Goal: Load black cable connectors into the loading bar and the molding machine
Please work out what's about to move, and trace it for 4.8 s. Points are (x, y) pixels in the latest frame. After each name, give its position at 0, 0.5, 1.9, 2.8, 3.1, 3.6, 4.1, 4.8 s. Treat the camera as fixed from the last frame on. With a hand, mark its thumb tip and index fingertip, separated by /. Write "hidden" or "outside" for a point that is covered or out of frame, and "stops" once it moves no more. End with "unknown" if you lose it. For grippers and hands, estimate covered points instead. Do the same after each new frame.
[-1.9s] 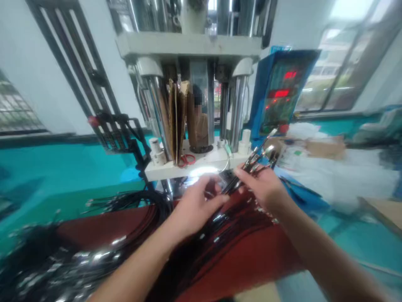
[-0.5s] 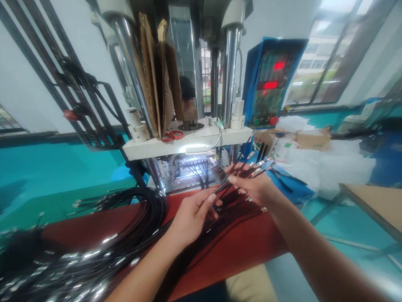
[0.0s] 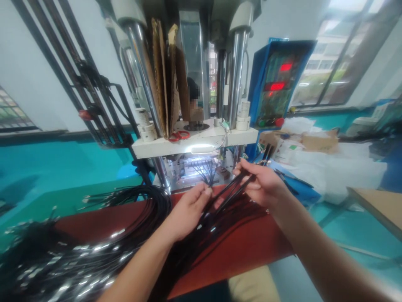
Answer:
bundle of black cables with metal connectors: (239, 183) (242, 221) (233, 229) (249, 237) (247, 235) (245, 234) (247, 235) (241, 227)
metal loading bar: hidden hidden hidden (239, 192) (244, 194) (242, 197) (250, 191) (251, 204)
left hand: (213, 188)/(213, 199) (245, 234)/(251, 242) (232, 221)/(236, 218) (256, 234)/(253, 228) (254, 230)/(250, 224) (251, 227)/(249, 224) (262, 234)/(254, 227) (259, 226)/(250, 227)
right hand: (241, 160)/(239, 168) (232, 205)/(232, 209) (217, 187)/(220, 186) (247, 209)/(245, 211) (252, 211)/(248, 213) (251, 218)/(249, 219) (254, 208)/(252, 210) (260, 207)/(257, 224)

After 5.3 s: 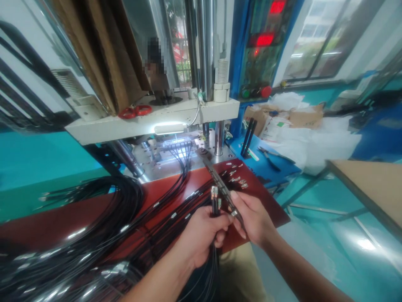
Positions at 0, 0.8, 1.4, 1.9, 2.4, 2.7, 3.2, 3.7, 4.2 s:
bundle of black cables with metal connectors: (215, 216) (207, 212) (206, 213) (207, 213) (206, 212) (206, 212) (211, 212) (203, 210) (203, 214)
left hand: (236, 218)/(228, 223) (213, 205)/(217, 200) (225, 208)/(217, 211) (226, 213)/(221, 217) (226, 213)/(221, 217) (226, 213)/(220, 219) (231, 211)/(223, 214) (217, 200)/(215, 201) (209, 202)/(210, 200)
right hand: (234, 195)/(230, 211) (234, 193)/(230, 207) (234, 192)/(231, 208) (232, 195)/(229, 210) (232, 196)/(228, 211) (231, 196)/(227, 211) (230, 198)/(222, 207) (231, 197)/(227, 209) (231, 197)/(229, 211)

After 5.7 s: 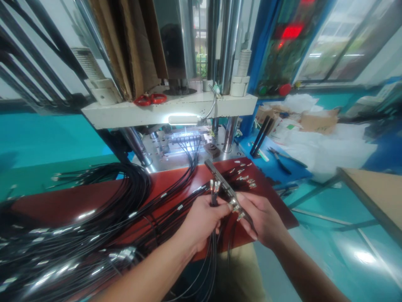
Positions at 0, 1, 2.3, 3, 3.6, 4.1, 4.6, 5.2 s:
bundle of black cables with metal connectors: (215, 210) (209, 209) (212, 210) (210, 210) (211, 210) (210, 212) (206, 212) (212, 211)
left hand: (234, 206)/(227, 208) (216, 198)/(214, 194) (228, 200)/(219, 203) (221, 200)/(212, 198) (221, 193)/(214, 199) (223, 194)/(215, 200) (196, 183)/(194, 184) (198, 181)/(204, 183)
right hand: (238, 194)/(230, 204) (240, 195)/(236, 210) (237, 198)/(231, 209) (238, 194)/(233, 208) (235, 197)/(228, 206) (234, 200)/(229, 210) (237, 195)/(234, 210) (238, 196)/(236, 210)

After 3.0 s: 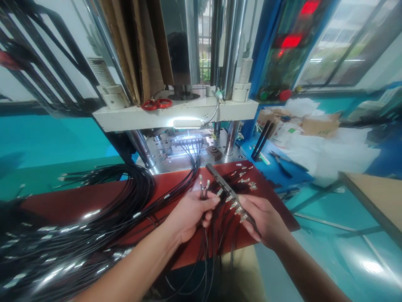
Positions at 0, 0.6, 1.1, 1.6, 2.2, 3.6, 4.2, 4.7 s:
left hand: (222, 202)/(214, 200) (223, 195)/(216, 200) (225, 196)/(217, 201) (198, 185)/(197, 185) (200, 182)/(206, 185) (200, 180)/(199, 179) (210, 189)/(207, 200) (212, 190)/(206, 202)

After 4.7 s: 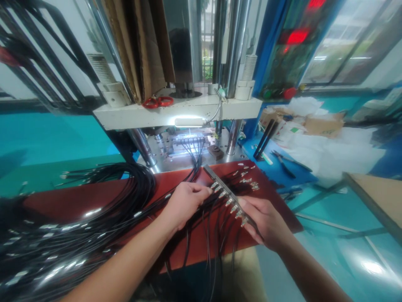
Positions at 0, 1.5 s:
bundle of black cables with metal connectors: (215, 213) (207, 205)
metal loading bar: (229, 193) (222, 182)
left hand: (214, 190)/(208, 202) (199, 155)/(198, 156)
right hand: (239, 201)/(239, 215) (231, 192)/(234, 198)

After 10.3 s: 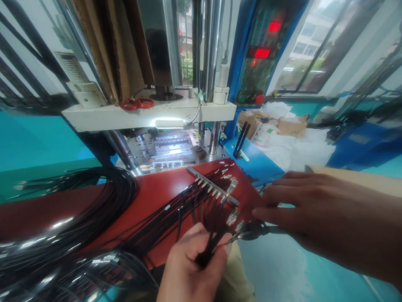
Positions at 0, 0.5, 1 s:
left hand: (230, 244)/(231, 262) (229, 245)/(233, 260) (229, 245)/(233, 251)

